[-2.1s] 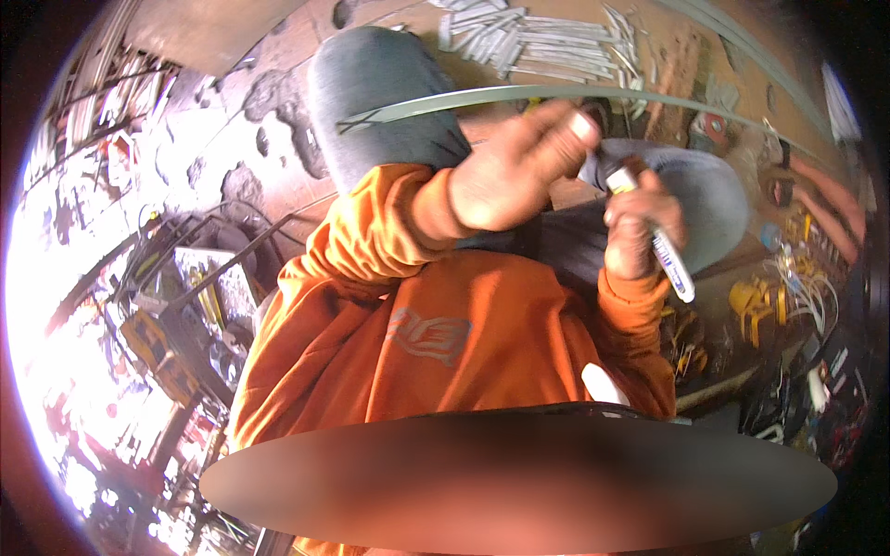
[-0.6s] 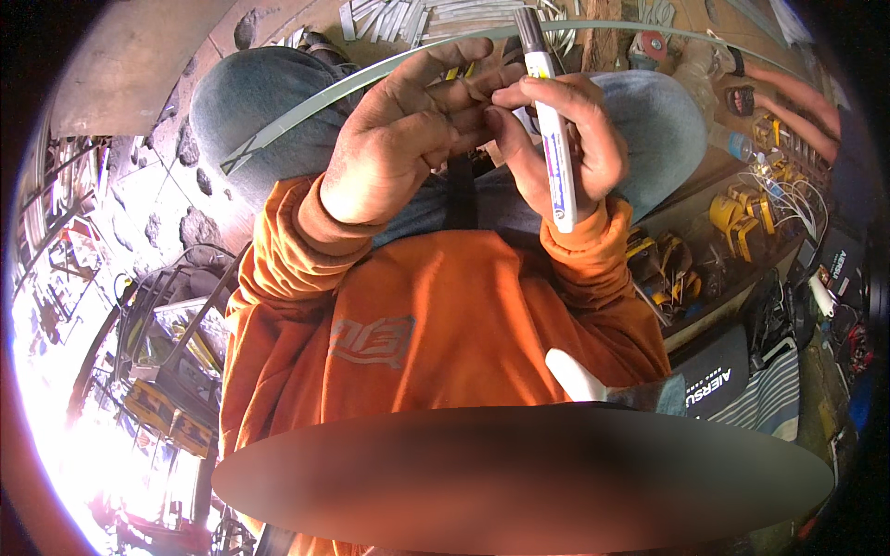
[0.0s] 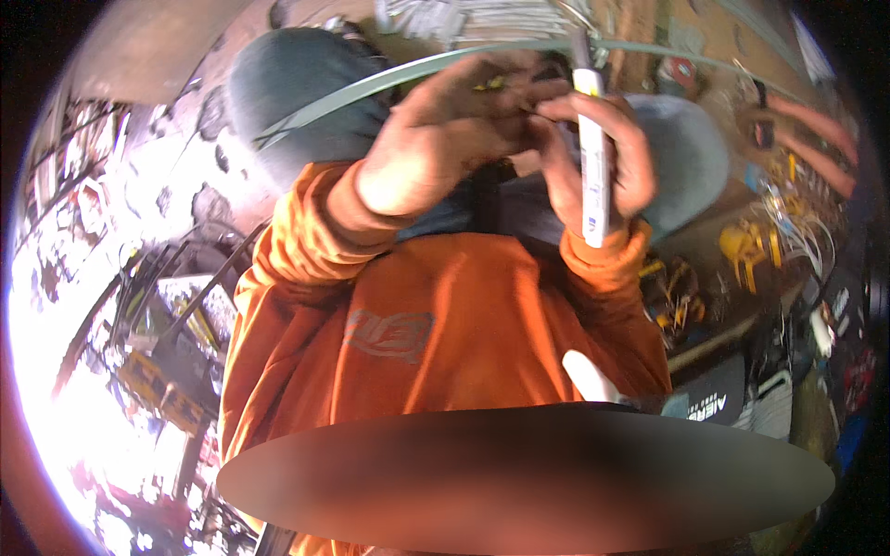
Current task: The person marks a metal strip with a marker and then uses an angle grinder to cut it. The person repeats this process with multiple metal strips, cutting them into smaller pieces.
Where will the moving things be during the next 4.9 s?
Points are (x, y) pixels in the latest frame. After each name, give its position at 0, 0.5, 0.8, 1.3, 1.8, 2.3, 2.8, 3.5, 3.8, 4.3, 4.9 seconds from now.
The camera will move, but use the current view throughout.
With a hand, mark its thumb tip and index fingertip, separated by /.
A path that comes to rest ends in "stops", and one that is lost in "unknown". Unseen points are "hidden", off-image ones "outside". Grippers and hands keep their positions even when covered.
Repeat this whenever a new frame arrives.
white marker pen: (591, 139) (598, 143) (596, 144) (596, 145) (616, 168) (722, 244) hidden hidden hidden hidden hidden
long flat metal strip: (535, 44) (535, 44) (535, 44) (535, 44) (483, 41) outside outside outside outside outside hidden
black and yellow tape measure: (535, 72) hidden hidden hidden (623, 78) hidden hidden hidden hidden hidden hidden
left hand: (506, 139)/(536, 64) (530, 120)/(550, 68) (526, 122)/(548, 73) (527, 119)/(546, 70) (461, 79)/(475, 76) outside outside outside (122, 71)/(146, 57) (43, 297)/(50, 286) (76, 230)/(82, 216)
right hand: (539, 123)/(577, 94) (546, 132)/(585, 104) (540, 133)/(582, 106) (541, 134)/(581, 108) (585, 125)/(588, 79) (726, 240)/(727, 214) (607, 199)/(621, 195) (608, 205)/(628, 202) (632, 159)/(657, 157) outside unknown

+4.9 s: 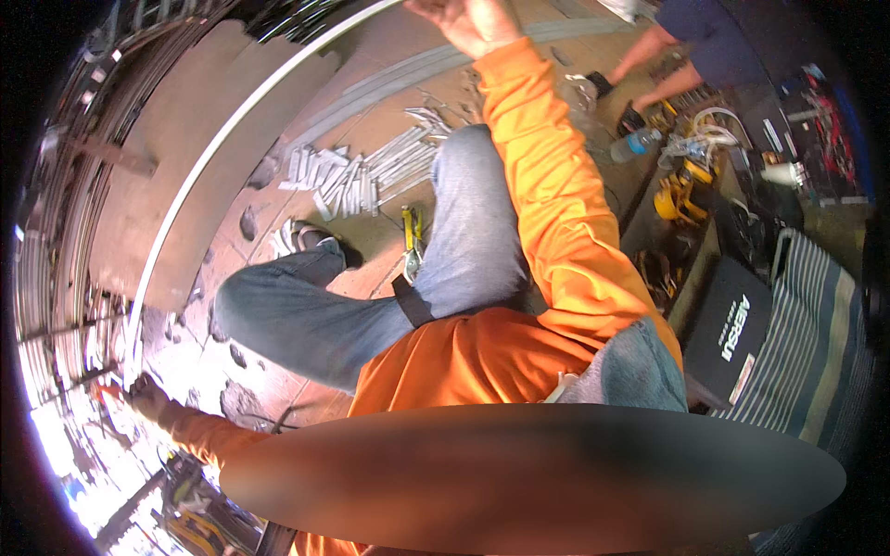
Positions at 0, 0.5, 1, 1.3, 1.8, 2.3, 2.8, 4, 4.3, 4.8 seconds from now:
long flat metal strip: (285, 69) (262, 97) (269, 166) (345, 172) (371, 174) (409, 137) (424, 151) (416, 166) (434, 153) (445, 142)
cordless angle grinder with red disc: (535, 139) (535, 139) (535, 139) (535, 139) (549, 164) (550, 173) (533, 187) (498, 151) (492, 160) (494, 167)
left hand: (116, 394)/(122, 383) (111, 399)/(117, 382) (173, 255)/(178, 244) (221, 273)/(225, 272) (249, 248)/(250, 253) (398, 142)/(388, 154) (398, 171)/(384, 180) (476, 198)/(467, 197) (366, 207)/(354, 208) (387, 180)/(377, 190)
right hand: outside (324, 37)/(314, 43) (306, 109)/(305, 95) (517, 185)/(520, 176) (551, 181)/(565, 170) (542, 175)/(552, 165) (528, 179)/(532, 177) (479, 149)/(476, 151) (476, 165)/(481, 159) (480, 175)/(484, 162)

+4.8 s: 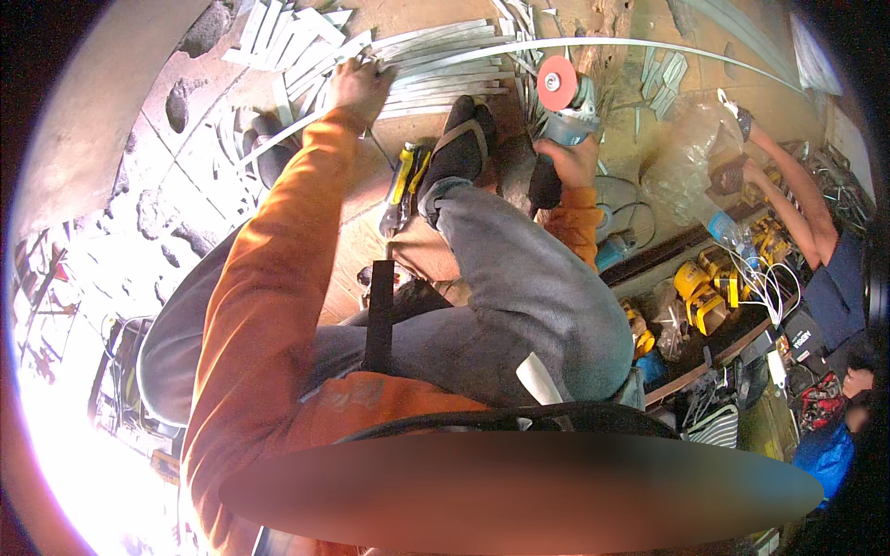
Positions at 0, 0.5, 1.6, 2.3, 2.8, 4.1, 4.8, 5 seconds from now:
long flat metal strip: (517, 47) (486, 57) (487, 59) (485, 60) (487, 63) (483, 68) stops
cordless angle grinder with red disc: (562, 132) (553, 95) (553, 97) (553, 100) (553, 102) stops
left hand: (401, 75)/(382, 76) (387, 90)/(367, 89) (400, 91)/(361, 75) (403, 89)/(368, 85) (406, 91)/(369, 88) (408, 94)/(372, 94) stops
right hand: (539, 144)/(555, 122) (536, 113)/(546, 90) (532, 119)/(547, 92) (532, 118)/(549, 97) (529, 120)/(548, 93) (530, 118)/(552, 95) (531, 127)/(559, 106) (523, 126)/(547, 97)

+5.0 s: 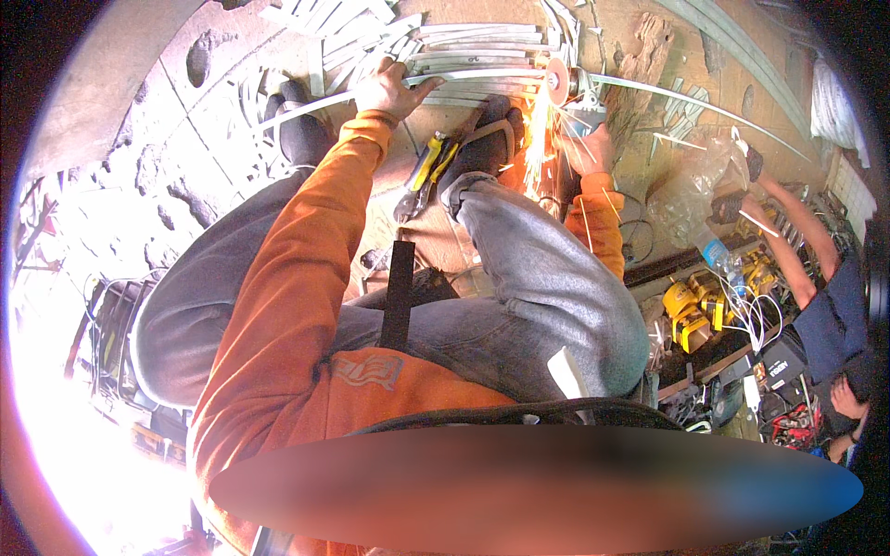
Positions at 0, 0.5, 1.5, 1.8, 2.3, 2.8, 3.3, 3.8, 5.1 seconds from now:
long flat metal strip: (517, 72) (517, 73) (516, 73) (515, 73) (516, 73) (516, 73) (514, 73) (512, 68) (377, 79)
cordless angle grinder with red disc: (581, 120) (581, 117) (581, 123) (581, 121) (581, 122) (580, 123) (579, 124) (576, 126) (602, 155)
left hand: (441, 84)/(405, 79) (442, 83)/(405, 78) (442, 84)/(406, 78) (441, 84)/(407, 78) (443, 85)/(407, 77) (444, 86)/(408, 76) (444, 87)/(407, 77) (443, 82)/(404, 73) (267, 160)/(259, 147)
right hand: (551, 133)/(576, 109) (553, 133)/(582, 112) (555, 138)/(580, 116) (551, 136)/(579, 112) (555, 138)/(580, 119) (553, 137)/(579, 120) (554, 140)/(577, 124) (553, 143)/(576, 124) (580, 154)/(558, 152)

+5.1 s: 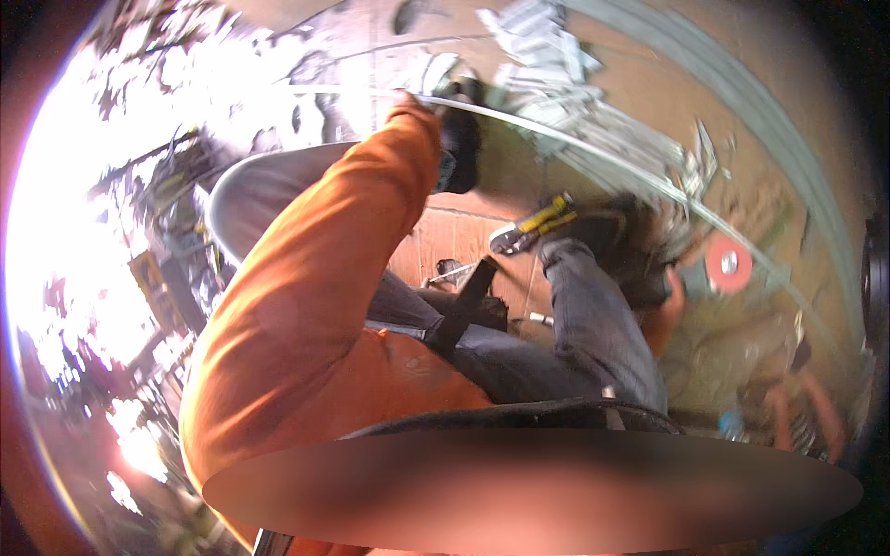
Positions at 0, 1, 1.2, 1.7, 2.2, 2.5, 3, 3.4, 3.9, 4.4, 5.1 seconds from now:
long flat metal strip: (535, 125) outside hidden (625, 161) (588, 143) (604, 157) (613, 163) (618, 173) (621, 173) (616, 167) (618, 176)
cordless angle grinder with red disc: (684, 281) (689, 339) (671, 353) (689, 314) (671, 295) (669, 296) (664, 288) (668, 291) (664, 282) (660, 276) (666, 287)
left hand: (412, 134)/(412, 119) outside outside (482, 113)/(461, 107) (457, 91)/(438, 76) (518, 113)/(518, 98) (597, 163)/(581, 135) (604, 184)/(597, 160) (610, 179)/(593, 152) (593, 168)/(583, 146) (597, 172)/(587, 154)
right hand: (668, 271)/(651, 261) (672, 331)/(687, 331) (660, 343)/(679, 345) (680, 304)/(681, 299) (665, 285)/(677, 284) (663, 286)/(670, 283) (657, 278)/(668, 281) (661, 280)/(670, 282) (659, 271)/(668, 278) (650, 258)/(672, 269) (664, 269)/(677, 277)

